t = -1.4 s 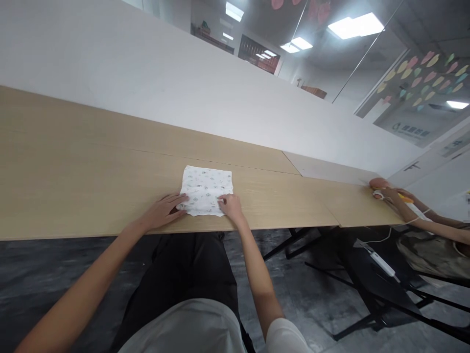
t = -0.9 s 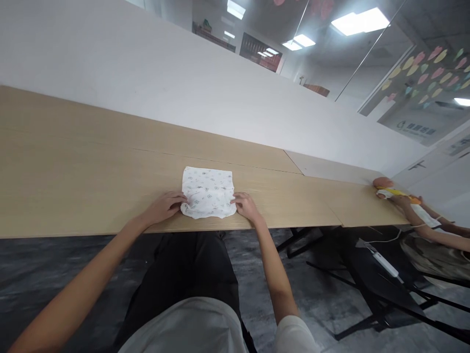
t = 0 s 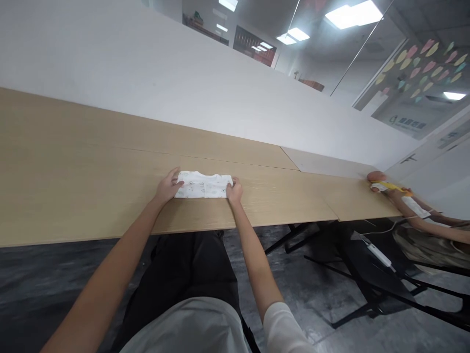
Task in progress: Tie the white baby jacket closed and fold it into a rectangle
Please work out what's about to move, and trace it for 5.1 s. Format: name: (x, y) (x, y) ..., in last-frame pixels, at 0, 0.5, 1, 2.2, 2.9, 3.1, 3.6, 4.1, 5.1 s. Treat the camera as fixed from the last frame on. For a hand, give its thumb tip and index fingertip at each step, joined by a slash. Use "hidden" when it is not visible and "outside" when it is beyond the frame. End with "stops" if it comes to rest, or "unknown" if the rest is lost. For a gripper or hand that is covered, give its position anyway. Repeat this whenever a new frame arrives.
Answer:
left hand: (184, 181)/(178, 168) (186, 183)/(180, 171) (183, 182)/(184, 175) (178, 179)/(176, 174) (179, 183)/(177, 175) (178, 180)/(179, 177) (170, 174)/(172, 171) (173, 174)/(172, 174) (176, 173)/(168, 179)

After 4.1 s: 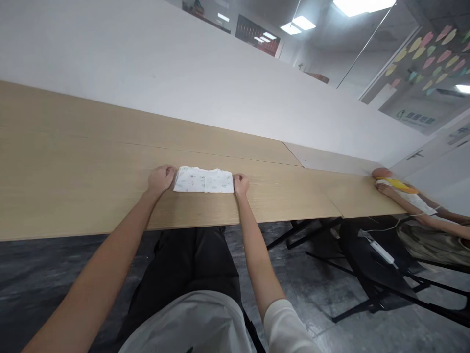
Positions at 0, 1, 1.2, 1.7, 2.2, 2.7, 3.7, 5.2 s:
white patterned baby jacket: (204, 180) (202, 182) (201, 170) (203, 203) (201, 205) (202, 194) stops
left hand: (174, 168)/(173, 169) (177, 167)/(169, 173) (168, 156)/(159, 163) (177, 177)/(169, 174) (161, 174)/(161, 173) (200, 182)/(198, 176) (203, 173)/(203, 175) (202, 176)/(204, 178)
right hand: (238, 176)/(234, 175) (235, 171)/(236, 173) (247, 165)/(248, 166) (232, 172)/(236, 175) (243, 172)/(244, 176) (211, 181)/(213, 179) (209, 173)/(206, 175) (209, 174)/(206, 175)

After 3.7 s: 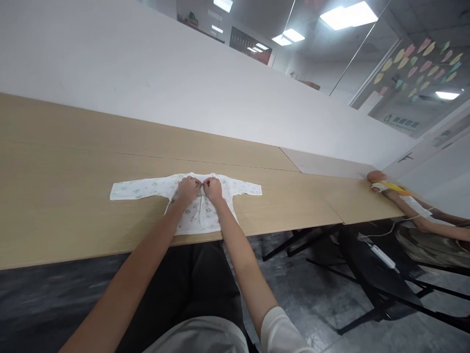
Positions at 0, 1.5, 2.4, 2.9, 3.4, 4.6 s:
left hand: (200, 183)/(199, 184) (199, 187)/(201, 188) (201, 192)/(200, 197) (203, 191)/(203, 193) (201, 195)/(204, 193) (199, 197)/(201, 194)
right hand: (206, 183)/(203, 185) (206, 184)/(203, 185) (206, 195)/(206, 198) (206, 192)/(204, 196) (204, 190)/(207, 196) (203, 202)/(206, 205)

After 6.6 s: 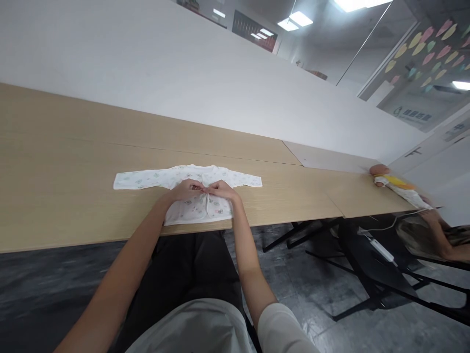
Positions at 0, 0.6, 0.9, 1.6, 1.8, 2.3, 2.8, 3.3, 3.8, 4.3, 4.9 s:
left hand: (205, 192)/(206, 193) (199, 177)/(203, 179) (199, 177)/(203, 176) (202, 174)/(204, 173) (201, 173)/(204, 173) (204, 173)/(205, 174) (200, 172)/(202, 172) (195, 178)/(199, 179) (191, 182)/(199, 184) (201, 182)/(203, 183) (202, 182)/(204, 182)
right hand: (204, 191)/(213, 195) (206, 172)/(204, 173) (206, 175)/(202, 175) (208, 174)/(205, 170) (208, 173)/(205, 170) (206, 175)/(202, 171) (205, 173)/(204, 170) (207, 175)/(201, 176) (199, 185)/(203, 184) (207, 183)/(206, 181) (208, 185)/(205, 178)

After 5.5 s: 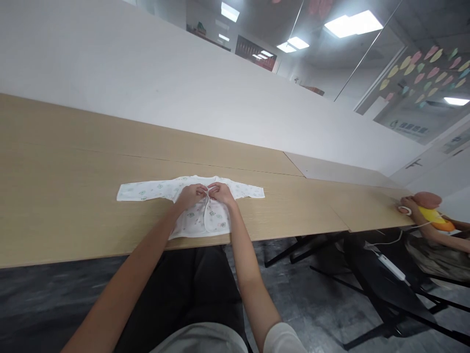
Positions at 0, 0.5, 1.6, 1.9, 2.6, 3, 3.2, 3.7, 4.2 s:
left hand: (205, 195)/(207, 192) (205, 195)/(206, 189) (203, 195)/(205, 193) (198, 194)/(203, 194) (205, 204)/(207, 206) (208, 205)/(207, 207) (209, 205)/(208, 207) (208, 207)/(204, 204) (208, 207)/(204, 202)
right hand: (211, 195)/(207, 189) (209, 195)/(206, 189) (209, 195)/(206, 197) (204, 194)/(207, 197) (210, 206)/(210, 206) (211, 208)/(209, 200) (209, 207)/(208, 199) (209, 205)/(208, 197) (207, 209)/(207, 201)

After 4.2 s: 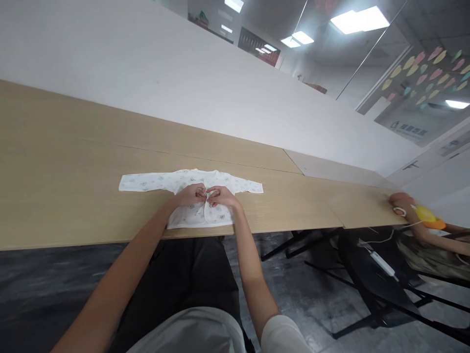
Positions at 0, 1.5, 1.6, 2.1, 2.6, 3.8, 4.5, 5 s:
left hand: (207, 200)/(203, 195) (205, 201)/(204, 195) (204, 201)/(203, 196) (203, 198)/(207, 196) (206, 195)/(206, 194) (204, 191)/(208, 184) (181, 174)/(181, 168) (177, 181)/(175, 178)
right hand: (207, 202)/(206, 194) (210, 203)/(208, 196) (211, 203)/(209, 197) (208, 201)/(208, 199) (207, 200)/(204, 200) (206, 226)/(202, 217) (223, 188)/(221, 182) (230, 188)/(229, 187)

